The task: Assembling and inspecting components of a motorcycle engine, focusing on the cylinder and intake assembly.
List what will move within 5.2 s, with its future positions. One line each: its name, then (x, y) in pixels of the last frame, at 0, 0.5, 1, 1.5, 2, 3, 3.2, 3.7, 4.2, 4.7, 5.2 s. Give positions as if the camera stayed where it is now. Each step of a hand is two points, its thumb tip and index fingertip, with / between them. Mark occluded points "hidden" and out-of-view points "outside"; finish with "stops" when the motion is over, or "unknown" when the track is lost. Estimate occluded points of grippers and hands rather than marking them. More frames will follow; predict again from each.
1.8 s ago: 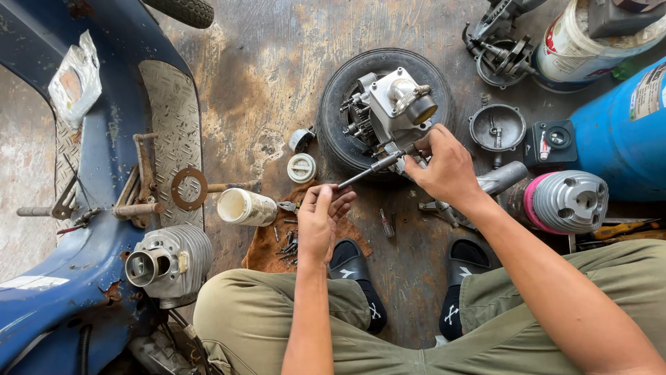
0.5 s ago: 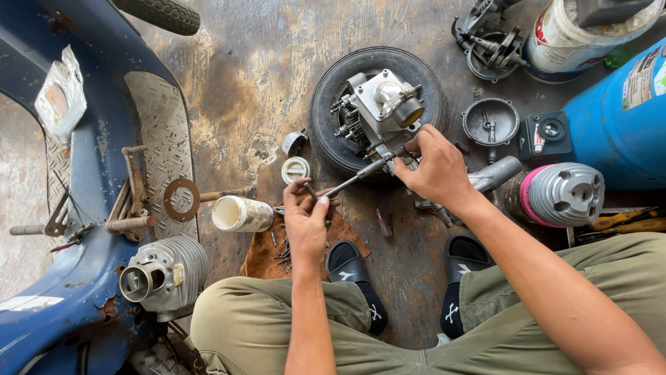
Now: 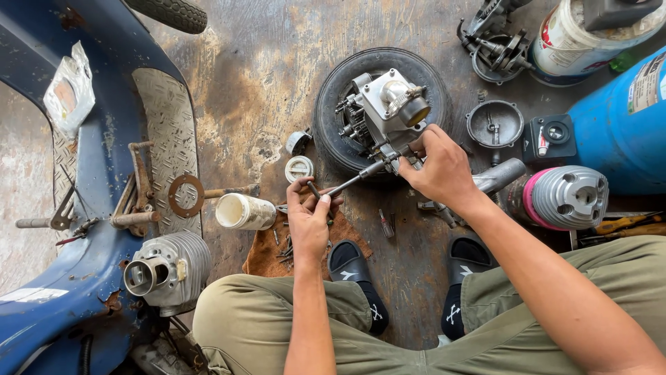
left hand: (324, 197)/(309, 179) (329, 200)/(313, 183) (333, 201)/(328, 187) (334, 200)/(329, 187) (333, 198)/(328, 187) (322, 204)/(324, 186) (350, 215)/(326, 187) (331, 195)/(346, 209) (337, 197)/(340, 191) (336, 207)/(328, 195) (342, 201)/(327, 191)

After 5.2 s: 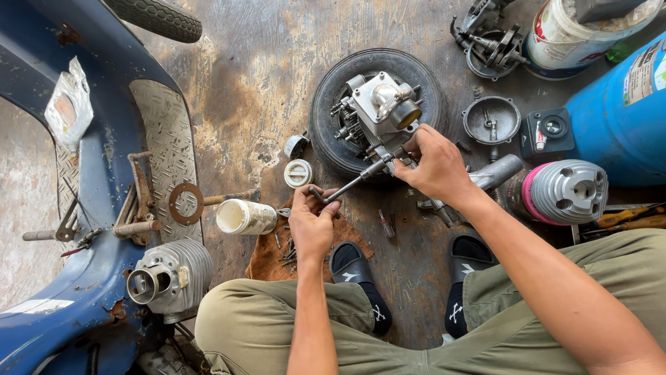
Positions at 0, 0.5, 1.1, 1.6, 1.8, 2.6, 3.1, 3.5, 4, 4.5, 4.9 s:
left hand: (338, 202)/(323, 192) (323, 196)/(328, 199) (328, 194)/(329, 193) (329, 206)/(334, 199) (326, 205)/(334, 200) (322, 200)/(332, 195) (331, 201)/(330, 193) (334, 197)/(334, 192) (330, 192)/(330, 191) (329, 192)/(332, 190) (328, 200)/(328, 176)

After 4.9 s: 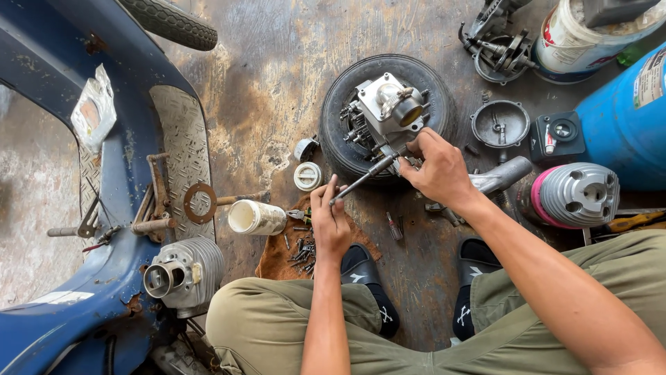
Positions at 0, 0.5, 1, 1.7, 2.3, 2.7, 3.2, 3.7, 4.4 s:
left hand: (337, 198)/(337, 175) (327, 183)/(330, 185) (345, 208)/(335, 177) (353, 194)/(351, 195) (349, 198)/(340, 174) (324, 181)/(339, 185) (337, 189)/(341, 189) (334, 190)/(316, 180) (329, 186)/(339, 187)

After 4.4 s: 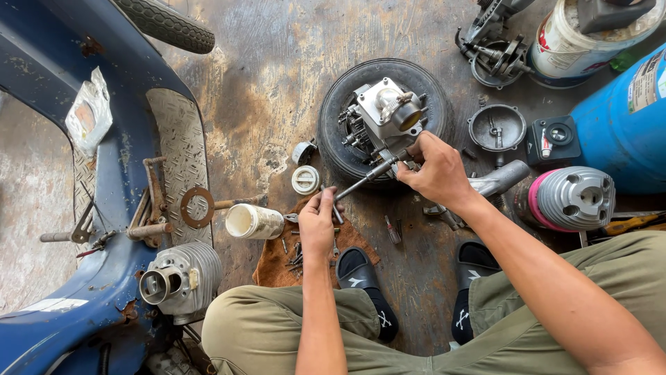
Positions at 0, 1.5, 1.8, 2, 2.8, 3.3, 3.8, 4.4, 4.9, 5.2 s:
T-handle socket wrench: (359, 183) (360, 181) (356, 183) (345, 188) (338, 211) (338, 204) (337, 206) (343, 207) (359, 221) (376, 227)
left hand: (326, 190)/(335, 190) (348, 210)/(342, 188) (333, 201)/(307, 179) (319, 204)/(319, 193) (314, 211)/(317, 198) (316, 207)/(319, 195) (314, 206)/(317, 195) (318, 205)/(324, 193) (333, 208)/(342, 200) (358, 214)/(368, 206)
right hand: (399, 164)/(412, 155) (399, 163)/(414, 156) (398, 164)/(412, 158) (396, 165)/(411, 156) (392, 168)/(389, 163) (385, 169)/(384, 162) (387, 162)/(391, 164) (394, 167)/(384, 147) (422, 182)/(422, 151) (396, 226)/(397, 206)

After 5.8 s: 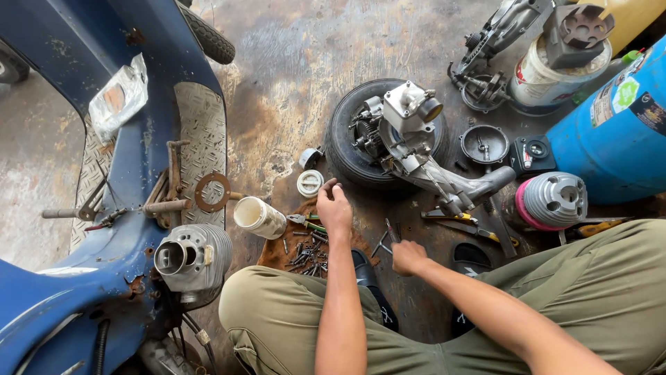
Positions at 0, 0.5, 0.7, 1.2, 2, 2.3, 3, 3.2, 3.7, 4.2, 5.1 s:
T-handle socket wrench: (386, 248) (384, 254) (389, 262) (388, 248) stops
left hand: (336, 187)/(336, 180) (337, 186)/(338, 178) (336, 185)/(339, 177) (337, 183)/(340, 174) (375, 173)/(370, 171) (384, 176)/(382, 174) (381, 178)/(380, 179) (375, 180)/(372, 181) (353, 156)/(358, 154) (445, 207)/(442, 201) (449, 202)/(446, 204)
right hand: (398, 260)/(398, 252) (392, 258)/(394, 252) (384, 250)/(389, 245) (422, 215)/(418, 208) (399, 241)/(400, 235) (394, 233)/(397, 224) (393, 244)/(396, 236) (393, 241)/(397, 234) (451, 206)/(463, 197) (462, 190)/(458, 211) (454, 198)/(461, 199)

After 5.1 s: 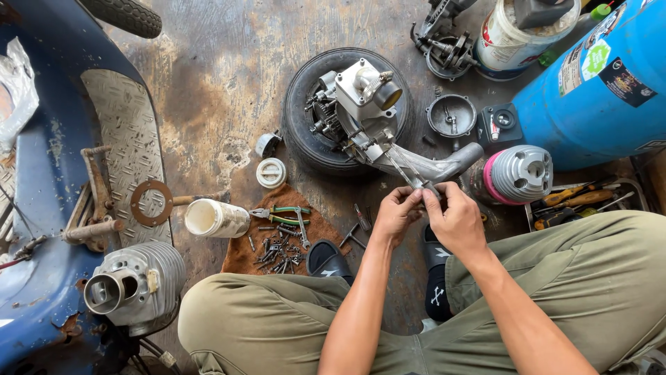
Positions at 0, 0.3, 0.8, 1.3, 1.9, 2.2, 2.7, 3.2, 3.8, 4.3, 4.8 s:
left hand: (420, 192)/(417, 192) (417, 191)/(419, 187) (396, 188)/(399, 184) (412, 194)/(408, 179) (421, 194)/(421, 184) (423, 192)/(422, 187) (423, 193)/(424, 187) (413, 190)/(416, 177) (414, 190)/(417, 181) (412, 190)/(414, 180) (401, 183)/(401, 177)
right hand: (425, 193)/(432, 192) (425, 193)/(435, 193) (468, 176)/(453, 183) (491, 170)/(465, 174) (464, 170)/(443, 177) (457, 171)/(438, 179) (452, 172)/(436, 180) (424, 186)/(423, 188) (427, 184)/(420, 194) (420, 186)/(420, 189) (427, 185)/(427, 180)

